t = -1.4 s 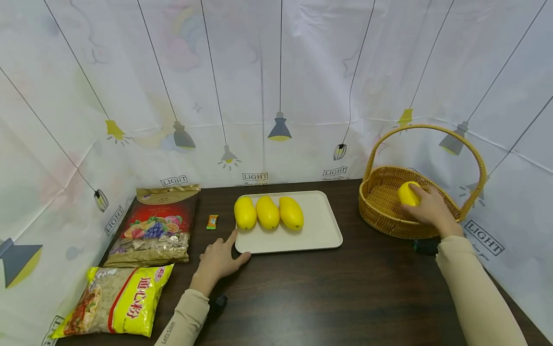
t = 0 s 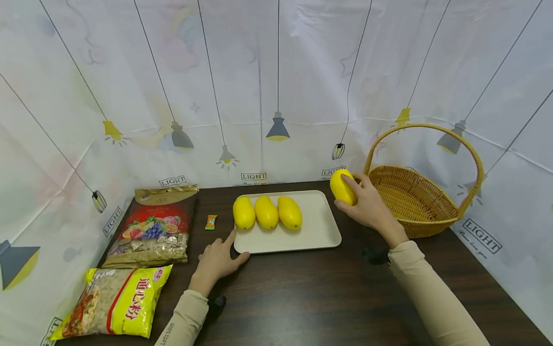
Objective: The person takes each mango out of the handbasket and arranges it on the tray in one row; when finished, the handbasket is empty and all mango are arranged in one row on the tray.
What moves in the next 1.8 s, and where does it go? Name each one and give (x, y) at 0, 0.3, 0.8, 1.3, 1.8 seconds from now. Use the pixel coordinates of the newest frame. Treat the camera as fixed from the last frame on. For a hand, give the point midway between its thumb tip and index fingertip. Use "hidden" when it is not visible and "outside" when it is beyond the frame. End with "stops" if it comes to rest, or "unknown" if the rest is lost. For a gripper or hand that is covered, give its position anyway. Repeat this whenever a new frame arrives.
yellow mango: (343, 186) (331, 197) (318, 207) (311, 209) (310, 210)
right hand: (347, 188) (336, 198) (324, 207) (317, 210) (315, 211)

